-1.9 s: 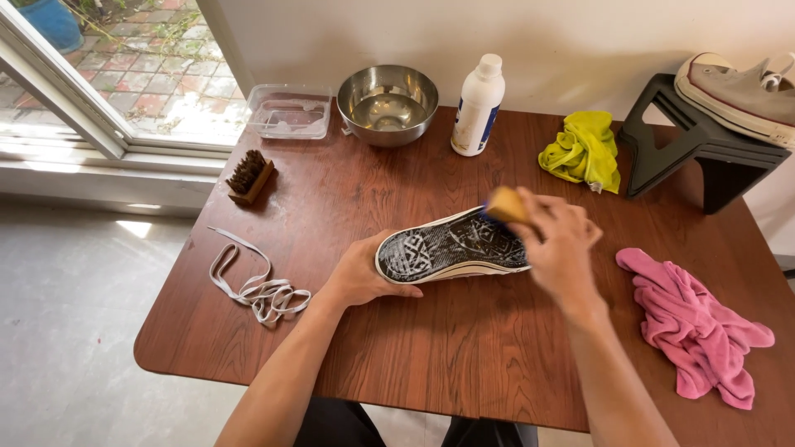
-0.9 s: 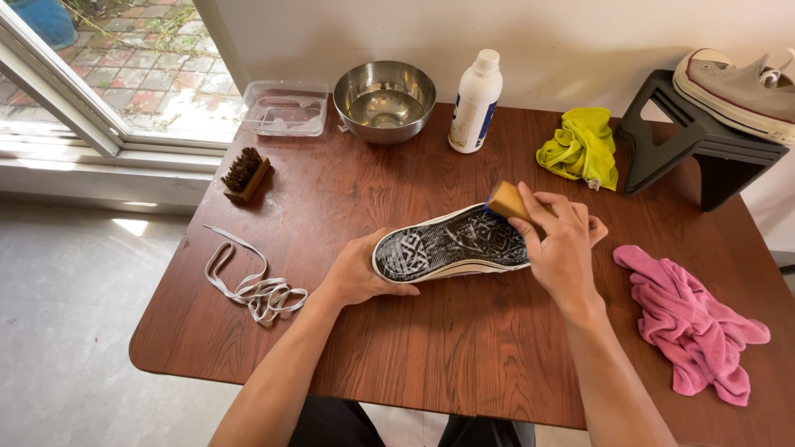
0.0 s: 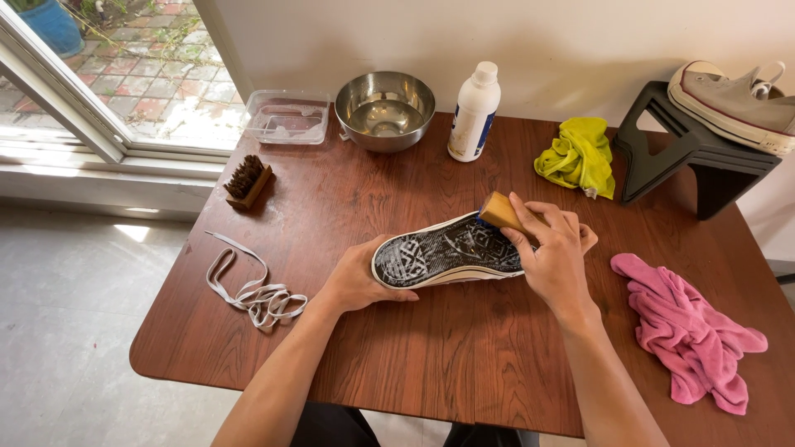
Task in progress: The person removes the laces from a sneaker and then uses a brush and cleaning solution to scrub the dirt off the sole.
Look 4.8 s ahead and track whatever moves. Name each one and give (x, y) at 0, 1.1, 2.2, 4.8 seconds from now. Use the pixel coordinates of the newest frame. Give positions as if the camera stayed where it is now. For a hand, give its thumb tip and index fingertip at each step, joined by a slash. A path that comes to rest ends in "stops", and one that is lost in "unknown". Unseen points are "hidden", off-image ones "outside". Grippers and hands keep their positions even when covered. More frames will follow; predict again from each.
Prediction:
wooden brush with blue bristles: (508, 216) (511, 217) (482, 227) (515, 218)
left hand: (417, 304)/(412, 243) (415, 304)/(408, 245) (415, 304)/(408, 245) outside
right hand: (503, 233)/(511, 198) (510, 232)/(517, 198) (479, 244)/(477, 214) (509, 236)/(512, 205)

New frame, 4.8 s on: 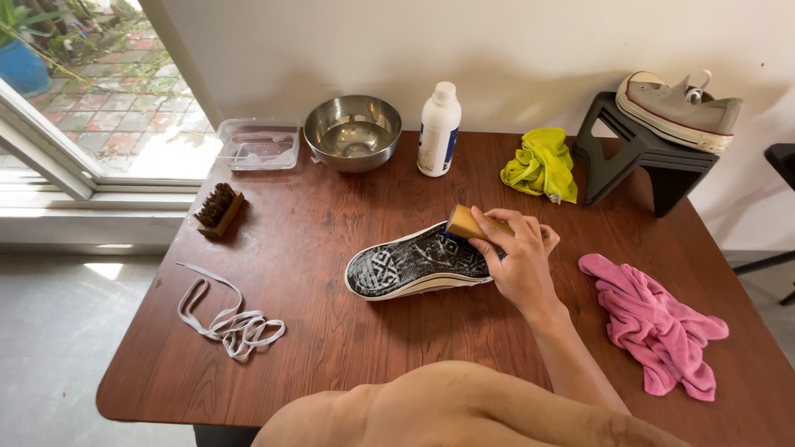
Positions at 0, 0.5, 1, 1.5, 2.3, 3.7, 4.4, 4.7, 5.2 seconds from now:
wooden brush with blue bristles: (476, 226) (477, 225) (476, 227) (479, 230) (485, 224) (432, 243) (497, 226) (493, 226) (521, 244)
left hand: outside (525, 214)/(517, 125) outside/(774, 350) (390, 337)/(374, 218) (380, 314)/(376, 252) stops
right hand: (472, 244)/(472, 214) (475, 243)/(474, 214) (473, 243)/(472, 213) (474, 246)/(476, 215) (483, 238)/(485, 212) (432, 263)/(424, 240) (496, 230)/(502, 206) (485, 235)/(495, 206) (515, 249)/(532, 226)

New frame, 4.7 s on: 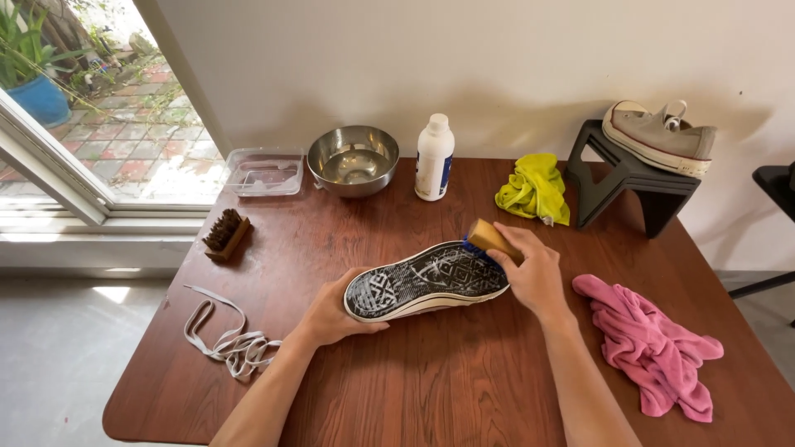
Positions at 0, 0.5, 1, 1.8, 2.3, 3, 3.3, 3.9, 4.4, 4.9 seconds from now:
wooden brush with blue bristles: (493, 242) (521, 260) (518, 261) (516, 263) (513, 267) (508, 266) (504, 269) (512, 264) (480, 246) (454, 257)
right hand: (485, 251)/(494, 223) (515, 265)/(532, 243) (513, 258)/(530, 246) (511, 272)/(531, 249) (504, 276)/(527, 254) (502, 275)/(523, 255) (494, 281)/(516, 258) (504, 270)/(526, 253) (481, 258)/(481, 227) (456, 274)/(447, 250)

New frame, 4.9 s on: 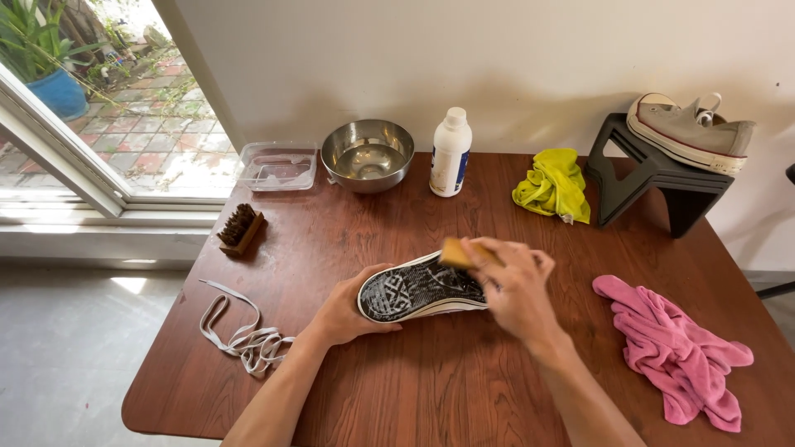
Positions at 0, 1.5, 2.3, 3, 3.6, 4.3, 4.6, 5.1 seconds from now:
wooden brush with blue bristles: (470, 256) (553, 248) (474, 267) (449, 277) (480, 260) (459, 266) stops
right hand: (472, 274)/(463, 249) (551, 256)/(568, 237) (474, 280)/(474, 249) (445, 290)/(442, 262) (475, 276)/(477, 241) (453, 283)/(456, 251) stops

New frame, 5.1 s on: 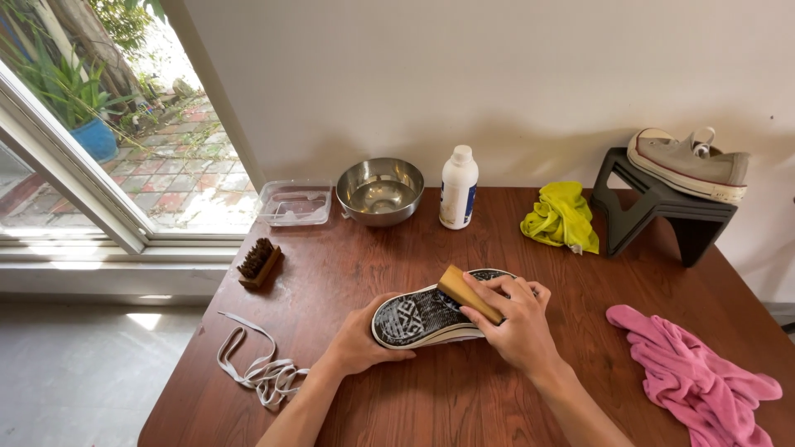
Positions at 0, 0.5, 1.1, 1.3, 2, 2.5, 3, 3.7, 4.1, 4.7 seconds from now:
wooden brush with blue bristles: (470, 296) (494, 280) (496, 281) (494, 283) (484, 287) (513, 279) (497, 286) (503, 280) (460, 300) (427, 324)
right hand: (465, 313)/(465, 277) (493, 295)/(493, 266) (492, 295)/(493, 266) (491, 297)/(492, 268) (483, 304)/(482, 277) (512, 290)/(517, 260) (489, 302)/(494, 270) (497, 292)/(505, 269) (455, 317)/(454, 290) (429, 342)/(424, 311)

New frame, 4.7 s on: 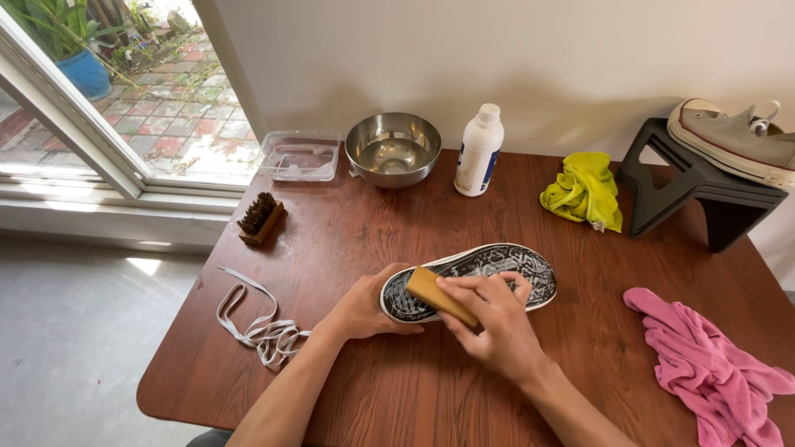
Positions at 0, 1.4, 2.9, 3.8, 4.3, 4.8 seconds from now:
sneaker with black patterned sole: (468, 283) (473, 277) (473, 273) (475, 276) (486, 278) (490, 276)
wooden brush with blue bristles: (440, 297) (447, 279) (528, 250) (484, 263) (471, 264) (478, 260)
left hand: (421, 333)/(419, 274) (435, 329)/(423, 270) (430, 325)/(425, 269) (437, 329)/(424, 273) (448, 327)/(430, 280) (451, 327)/(433, 280)
right hand: (441, 315)/(438, 283) (449, 296)/(443, 269) (511, 261)/(532, 236) (463, 282)/(480, 246) (447, 288)/(467, 248) (452, 282)/(474, 245)

